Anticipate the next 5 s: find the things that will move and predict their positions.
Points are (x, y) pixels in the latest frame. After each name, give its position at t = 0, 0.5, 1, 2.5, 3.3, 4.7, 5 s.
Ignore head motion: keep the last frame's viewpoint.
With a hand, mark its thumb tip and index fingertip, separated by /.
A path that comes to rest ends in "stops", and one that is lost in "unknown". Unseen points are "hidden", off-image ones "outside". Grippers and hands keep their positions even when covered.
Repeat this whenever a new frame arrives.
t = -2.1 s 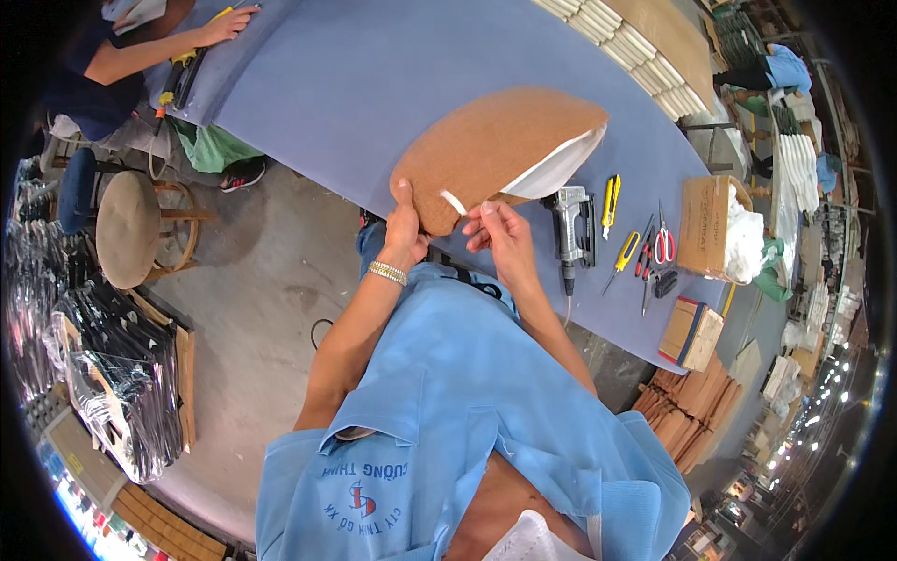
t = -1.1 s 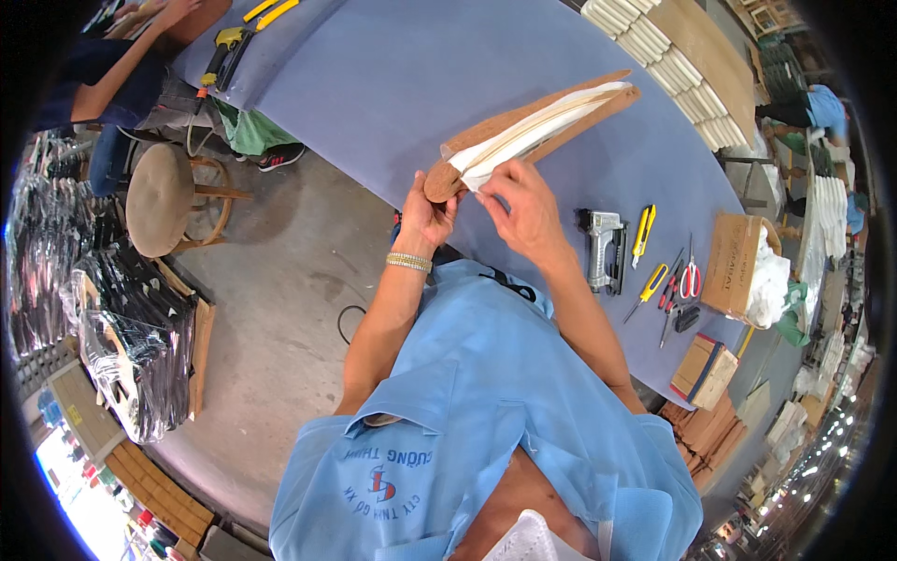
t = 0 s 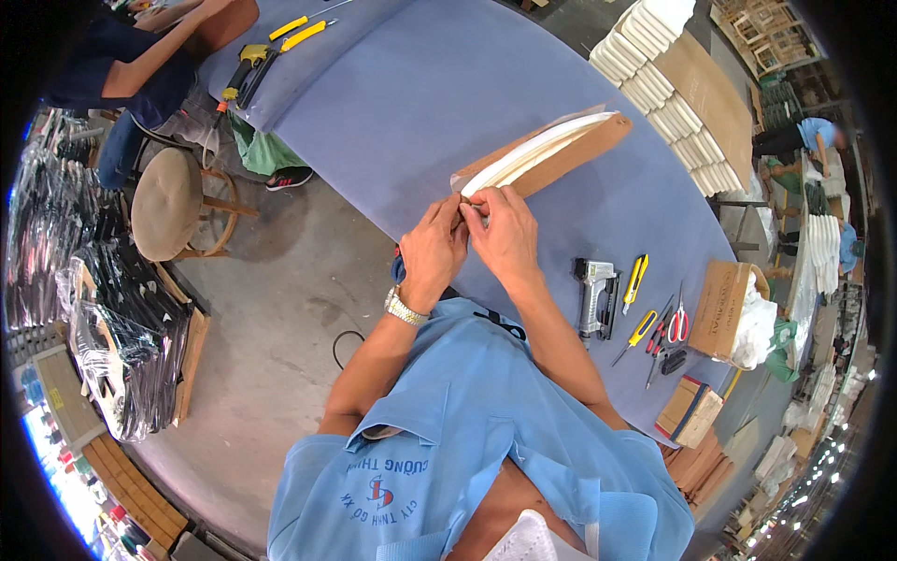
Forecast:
brown upholstered chair pad with white lining: (540, 157) (540, 167) (538, 164) (537, 166) (541, 196) (536, 199) (536, 203)
silver pneumatic staple gun: (596, 295) (596, 295) (596, 295) (596, 295) (604, 284) (508, 284) (499, 291)
left hand: (461, 225)/(458, 195) (462, 244)/(453, 212) (460, 244)/(450, 211) (451, 241)/(454, 213) (474, 255)/(472, 228) (469, 262)/(468, 231) (462, 271)/(467, 240)
right hand: (465, 207)/(475, 204) (464, 223)/(475, 220) (462, 224)/(472, 220) (458, 226)/(464, 224) (592, 293)/(610, 284) (495, 297)/(505, 277) (490, 308)/(492, 276)

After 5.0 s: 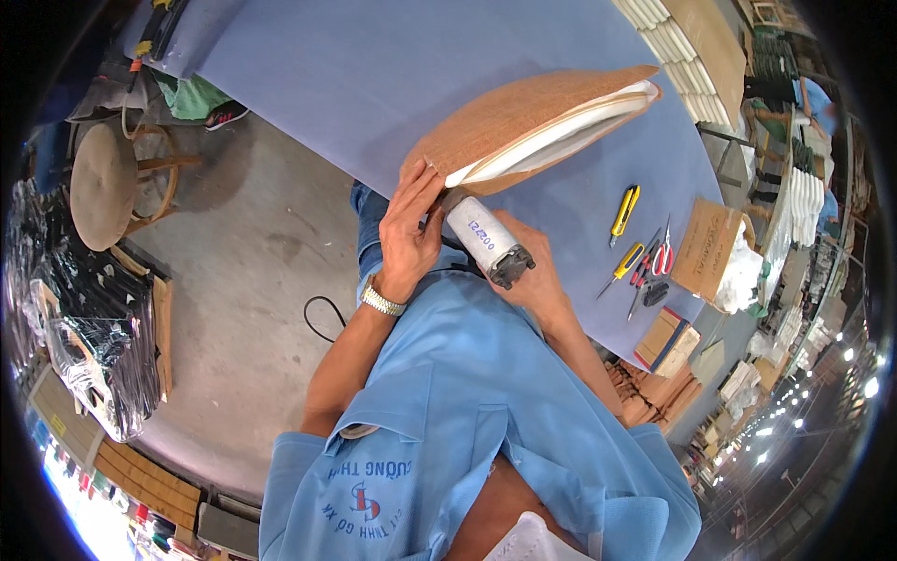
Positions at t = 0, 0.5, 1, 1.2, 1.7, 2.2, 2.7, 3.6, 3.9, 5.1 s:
brown upholstered chair pad with white lining: (530, 130) (525, 128) (518, 129) (518, 130) (530, 105) (538, 115) (526, 139) (495, 182) (480, 221) (521, 207)
silver pneumatic staple gun: (488, 238) (491, 238) (495, 244) (491, 243) (527, 226) (551, 246) stops
left hand: (439, 210)/(444, 174) (443, 212)/(414, 165) (432, 216)/(437, 171) (431, 213)/(436, 169) (435, 180)/(422, 140) (438, 188)/(427, 145) (447, 213)/(436, 166) (436, 249)/(385, 255) (594, 192)/(628, 149) (572, 180)/(621, 145)
right hand: (477, 257)/(477, 219) (474, 254)/(479, 224) (475, 258)/(482, 229) (473, 255)/(478, 222) (512, 249)/(521, 220) (575, 174)/(596, 146) (610, 75)/(631, 54) (592, 152)/(605, 123) (595, 155)/(604, 123) (598, 175)/(607, 170)

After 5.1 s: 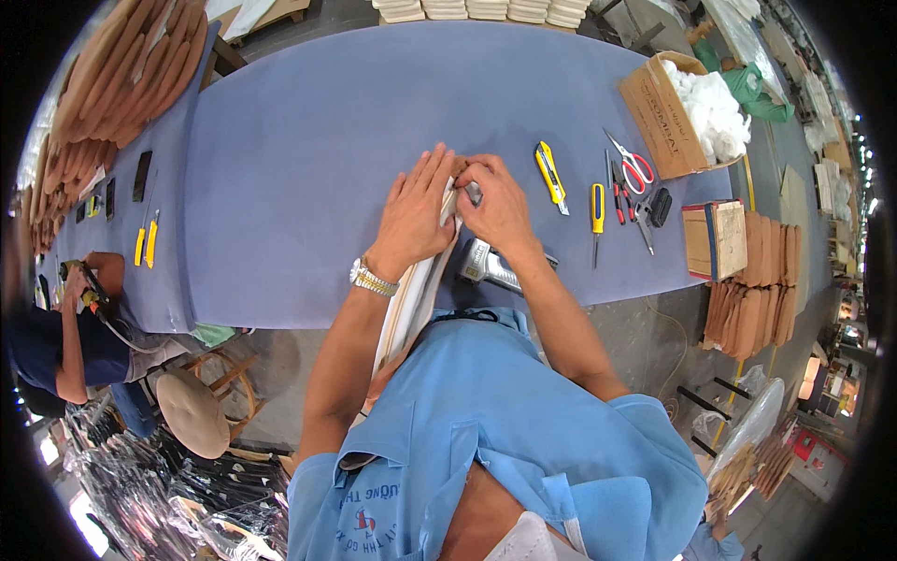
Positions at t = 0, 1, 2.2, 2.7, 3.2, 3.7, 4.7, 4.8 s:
brown upholstered chair pad with white lining: (418, 278) (412, 288) (417, 259) (398, 262) (407, 268) (403, 284) (406, 242) (406, 241)
silver pneumatic staple gun: (498, 266) (498, 266) (498, 266) (498, 266) (498, 266) (498, 266) (515, 212) (504, 205)
left hand: (447, 216)/(448, 153) (455, 203)/(463, 160) (443, 207)/(447, 179) (439, 132)/(443, 133) (458, 175)/(453, 154) (464, 193)/(449, 160) (452, 194)/(437, 163) (448, 196)/(436, 163)
right hand: (460, 192)/(464, 180) (472, 174)/(470, 166) (457, 177)/(466, 193) (451, 175)/(453, 192) (458, 180)/(457, 193) (472, 181)/(472, 190) (497, 237)/(500, 191) (492, 233)/(493, 185)

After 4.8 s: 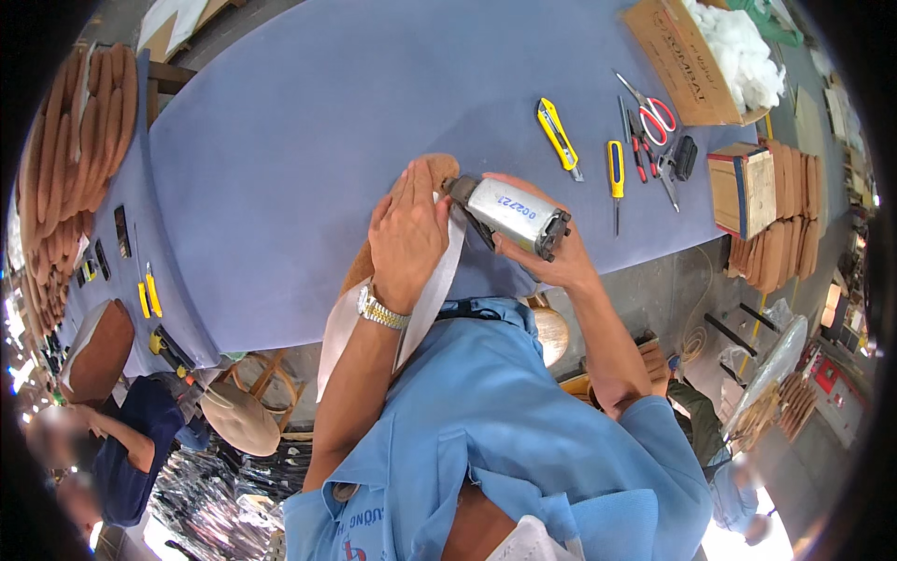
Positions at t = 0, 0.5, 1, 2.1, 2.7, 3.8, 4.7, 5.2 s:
brown upholstered chair pad with white lining: (399, 273) (403, 249) (399, 253) (397, 325) (397, 325) (388, 284) (392, 284) (403, 301)
silver pneumatic staple gun: (507, 213) (495, 211) (485, 210) (546, 239) stops
yellow utility knife: (558, 136) (558, 136) (558, 136) (535, 95) (353, 245) (423, 233) (429, 228) (417, 243)
left hand: (439, 196)/(417, 158) (435, 211)/(421, 159) (434, 210)/(420, 164) (374, 151)/(381, 132) (331, 255)/(372, 217) (420, 260)/(417, 218) (419, 259)/(420, 212) (410, 276)/(408, 231)
right hand: (498, 244)/(491, 183) (494, 239)/(471, 181) (483, 239)/(461, 175) (541, 127)/(549, 105) (402, 247)/(367, 227) (447, 188)/(454, 190) (451, 190)/(452, 193) (463, 193)/(460, 193)

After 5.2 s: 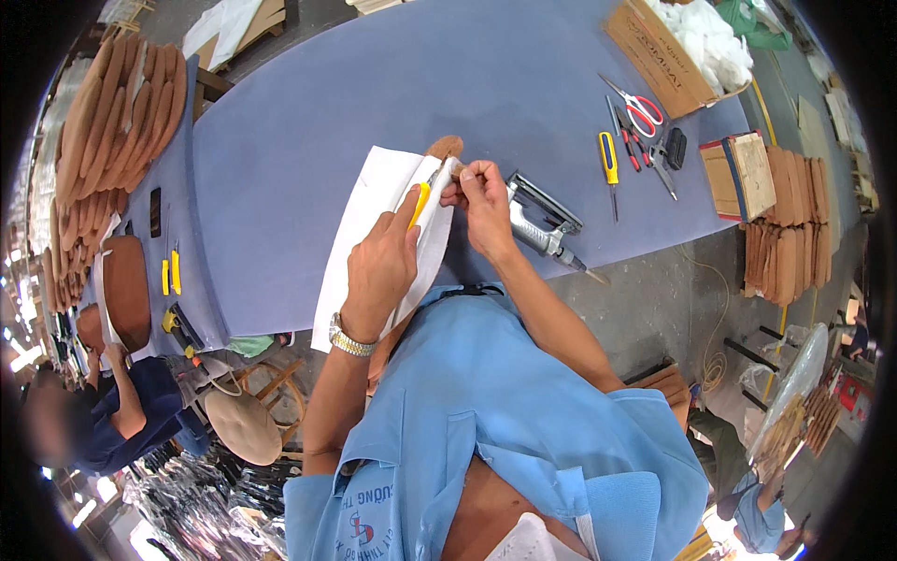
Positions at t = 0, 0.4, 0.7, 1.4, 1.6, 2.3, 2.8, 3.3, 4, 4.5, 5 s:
brown upholstered chair pad with white lining: (392, 250) (392, 250) (392, 250) (392, 250) (392, 250) (415, 296) (407, 249) (380, 184) (366, 184) (385, 205) (352, 185)
yellow utility knife: (421, 201) (350, 203) (383, 185) (472, 146) (555, 137) (555, 154) stops
left hand: (413, 231)/(413, 188) (361, 221)/(346, 186) (395, 212)/(387, 182) (344, 224)/(338, 209) (264, 316)/(261, 308) (356, 317)/(360, 319) (350, 289)/(367, 278) (333, 253)/(346, 246) (315, 269)/(329, 253) (348, 270)/(359, 262) (358, 270)/(379, 250)
right hand: (463, 168)/(462, 170) (467, 191)/(468, 186) (423, 211)/(419, 205) (479, 145)/(478, 139) (552, 140)/(553, 132) (497, 144)/(497, 132) (460, 165)/(465, 145) (473, 217)/(475, 193) (496, 186)/(502, 173) (434, 228)/(442, 253) (391, 266)/(402, 263)

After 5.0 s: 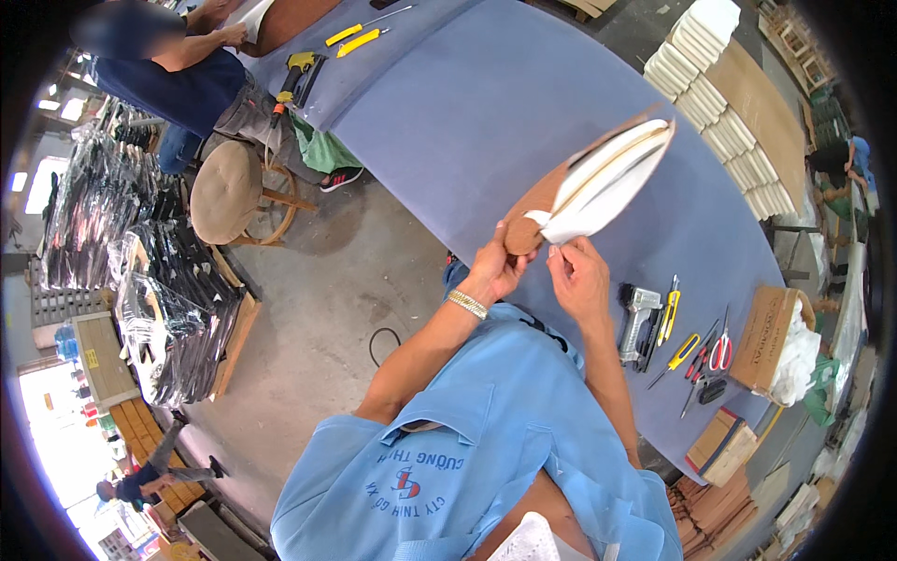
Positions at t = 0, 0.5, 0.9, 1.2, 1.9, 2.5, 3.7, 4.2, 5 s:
brown upholstered chair pad with white lining: (591, 182) (593, 195) (590, 197) (583, 195) (560, 210) (558, 210) (568, 154) (569, 155) (579, 175)
left hand: (498, 220)/(522, 228) (497, 228)/(520, 237) (497, 228)/(518, 235) (513, 252)/(497, 229) (545, 286)/(520, 231) (544, 277)/(531, 230) (493, 222)/(494, 199) (495, 213)/(489, 198) (521, 229)/(507, 198)
right hand: (552, 254)/(556, 260) (560, 242)/(563, 234) (553, 258)/(562, 258) (548, 238)/(545, 250) (555, 236)/(553, 276) (560, 246)/(555, 279) (502, 209)/(504, 235) (500, 217)/(499, 235) (630, 329)/(660, 317)

